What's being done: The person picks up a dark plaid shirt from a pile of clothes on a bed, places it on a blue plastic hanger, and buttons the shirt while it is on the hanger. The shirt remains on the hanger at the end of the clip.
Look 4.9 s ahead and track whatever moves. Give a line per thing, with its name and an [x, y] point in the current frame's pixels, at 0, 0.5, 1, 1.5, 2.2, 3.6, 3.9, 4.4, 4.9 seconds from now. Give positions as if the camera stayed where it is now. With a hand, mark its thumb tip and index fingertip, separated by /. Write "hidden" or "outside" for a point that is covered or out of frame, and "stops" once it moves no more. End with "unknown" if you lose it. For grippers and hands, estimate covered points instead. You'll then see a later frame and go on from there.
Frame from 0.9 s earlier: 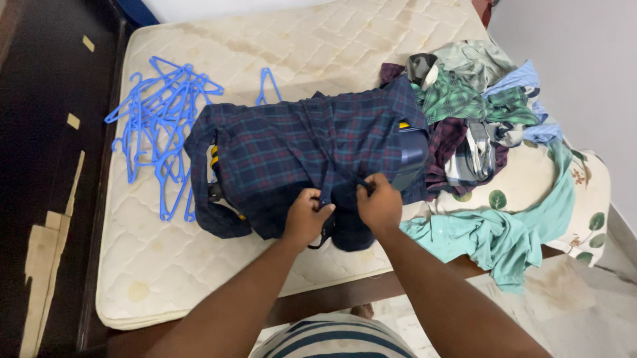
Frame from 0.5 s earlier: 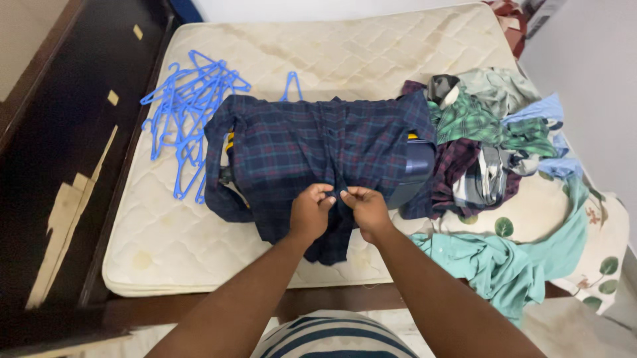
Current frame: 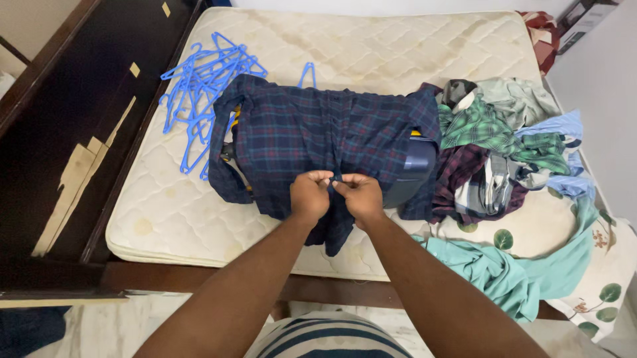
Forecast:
left hand: [328, 179]/[329, 174] [329, 174]/[328, 171] [327, 174]/[329, 172] [330, 175]/[323, 166] [328, 171]/[318, 160] [337, 190]/[332, 189] [338, 187]/[336, 182] [338, 191]/[334, 185] [336, 186]/[335, 180]
right hand: [335, 183]/[335, 181] [336, 180]/[334, 177] [343, 174]/[332, 177] [328, 187]/[334, 179] [332, 178]/[334, 173] [340, 203]/[341, 181] [340, 193]/[345, 184] [345, 187]/[349, 189] [341, 186]/[342, 184]

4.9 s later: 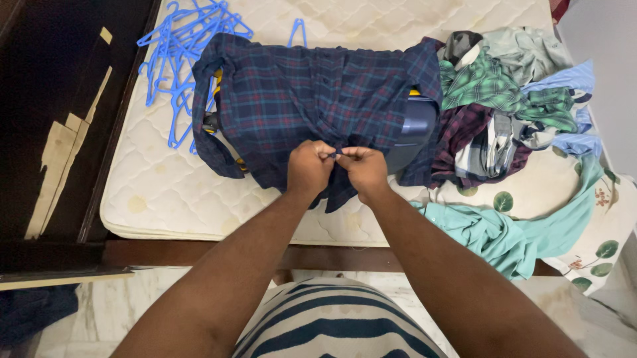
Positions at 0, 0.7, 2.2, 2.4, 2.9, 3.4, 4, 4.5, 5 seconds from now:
dark plaid shirt: [317, 107] [320, 108] [319, 106] [319, 105] [320, 105] [316, 107] [321, 95] [316, 120] [321, 123]
left hand: [332, 156]/[331, 149] [333, 147]/[332, 145] [328, 146]/[329, 150] [327, 146]/[329, 151] [325, 149]/[328, 158] [233, 89]/[212, 80] [200, 79]/[213, 64] [227, 111]/[202, 110] [235, 109]/[223, 111]
right hand: [337, 156]/[338, 153] [339, 149]/[337, 148] [331, 153]/[334, 146] [332, 158]/[335, 147] [332, 153]/[333, 153] [384, 99]/[412, 110] [439, 109]/[428, 89] [427, 124]/[441, 127] [421, 107]/[429, 105]

